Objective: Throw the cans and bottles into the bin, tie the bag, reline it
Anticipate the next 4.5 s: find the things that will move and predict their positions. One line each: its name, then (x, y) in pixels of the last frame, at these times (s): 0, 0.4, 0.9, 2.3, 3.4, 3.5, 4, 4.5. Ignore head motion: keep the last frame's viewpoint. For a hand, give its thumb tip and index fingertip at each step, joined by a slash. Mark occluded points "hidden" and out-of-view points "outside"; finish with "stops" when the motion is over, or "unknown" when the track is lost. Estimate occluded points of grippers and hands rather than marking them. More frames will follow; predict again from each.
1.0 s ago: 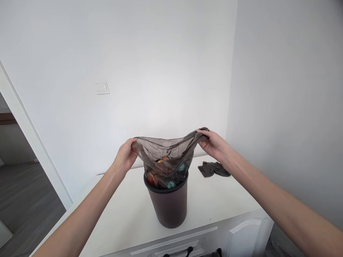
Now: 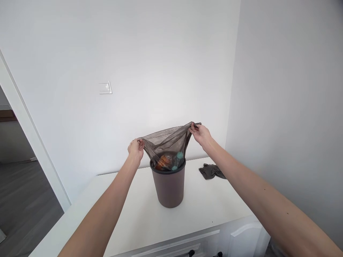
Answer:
dark trash bag filled with cans and bottles: (168, 150) (169, 148) (167, 152) (213, 256) (183, 251) (186, 256) (182, 248) (182, 254)
left hand: (137, 135)/(138, 135) (167, 150)/(165, 138) (162, 138)/(163, 138) (146, 174)/(149, 158) (169, 203)/(160, 185) (174, 207)/(172, 200) (151, 196)/(157, 201) (181, 200)/(167, 216)
right hand: (192, 124)/(199, 125) (167, 121)/(172, 119) (173, 150)/(174, 149) (210, 136)/(203, 150) (168, 191)/(168, 203) (163, 196)/(165, 210) (205, 181)/(201, 188) (182, 196)/(188, 205)

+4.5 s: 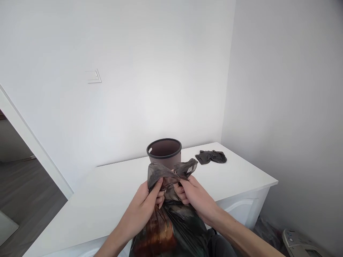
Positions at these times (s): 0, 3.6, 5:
dark trash bag filled with cans and bottles: (169, 225) (177, 218) (136, 204)
left hand: (169, 179)/(156, 195) (168, 184)/(170, 191) (129, 166)/(137, 168)

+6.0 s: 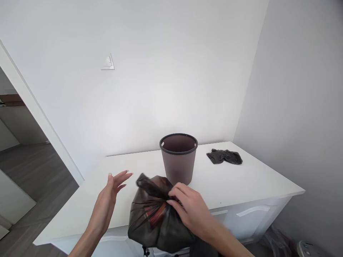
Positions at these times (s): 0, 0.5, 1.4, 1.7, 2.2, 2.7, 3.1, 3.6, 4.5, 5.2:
dark trash bag filled with cans and bottles: (160, 218) (264, 179) (254, 172) stops
empty dark plastic bin liner: (225, 157) (225, 157) (225, 157) (225, 157) (225, 157) (216, 157) (221, 190) hidden outside (200, 239)
left hand: (114, 176)/(129, 174) (151, 182)/(152, 185) (155, 184)/(155, 186) (154, 185)/(154, 188) (154, 184)/(155, 188) (154, 184)/(155, 188) (158, 193)/(158, 196) (198, 234)/(200, 220) (147, 214)/(149, 209) (129, 191)/(129, 192)
right hand: (172, 198)/(170, 200) (270, 163)/(267, 164) (221, 175)/(215, 168) (203, 175)/(207, 169) (209, 164)/(215, 164) (208, 171)/(212, 170) (209, 208)/(206, 200) (231, 219)/(222, 212) (220, 204)/(207, 197) (226, 193)/(217, 186)

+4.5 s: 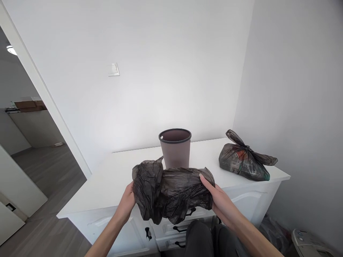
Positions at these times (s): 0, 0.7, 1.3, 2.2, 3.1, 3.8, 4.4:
empty dark plastic bin liner: (171, 191) (174, 178) (171, 174) (182, 171) (178, 186) (141, 172) (149, 141)
left hand: (146, 185)/(147, 184) (132, 170)/(132, 174) (155, 181)/(153, 162) (174, 174)/(178, 162) unknown
right hand: (201, 176)/(195, 175) (207, 168)/(204, 168) (192, 175)/(189, 174) (196, 214)/(204, 225) (197, 153)/(201, 164) (182, 185)/(173, 168) (162, 138)/(166, 132)

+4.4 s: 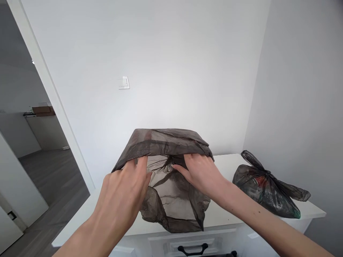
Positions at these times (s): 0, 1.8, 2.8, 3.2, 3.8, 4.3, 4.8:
small mauve plastic bin: (192, 171) (192, 171) (192, 171) (192, 171) (187, 190) (201, 163) (223, 155)
empty dark plastic bin liner: (167, 177) (191, 193) (186, 182) (183, 188) (185, 188) (200, 156) (222, 148)
left hand: (142, 172)/(138, 171) (172, 177)/(171, 163) (165, 161)/(169, 163) (164, 188)/(165, 182) (151, 205)/(149, 190) (153, 203)/(149, 195) (154, 203)/(151, 198)
right hand: (178, 164)/(181, 155) (190, 180)/(182, 182) (203, 154)/(197, 155) (220, 171)/(215, 168) (203, 199)/(197, 186) (198, 157)/(203, 158) (216, 150)/(215, 144)

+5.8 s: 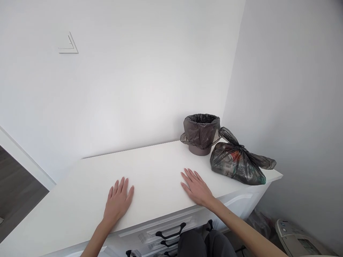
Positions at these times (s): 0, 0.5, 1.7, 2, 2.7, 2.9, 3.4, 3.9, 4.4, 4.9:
dark trash bag filled with cans and bottles: (237, 163) (237, 163) (237, 163) (222, 169) (184, 182) (186, 186) (184, 191) (184, 191) (183, 198) (177, 193)
left hand: (132, 190)/(128, 180) (132, 191)/(127, 181) (132, 193)/(127, 183) (131, 193)/(127, 183) (154, 173)/(158, 172) (174, 168)/(177, 165) (172, 171)/(172, 172) (165, 174)/(165, 163) (178, 187)/(174, 180) (148, 172)/(147, 177)
right hand: (182, 184)/(182, 173) (183, 183)/(182, 173) (228, 151)/(224, 143) unknown

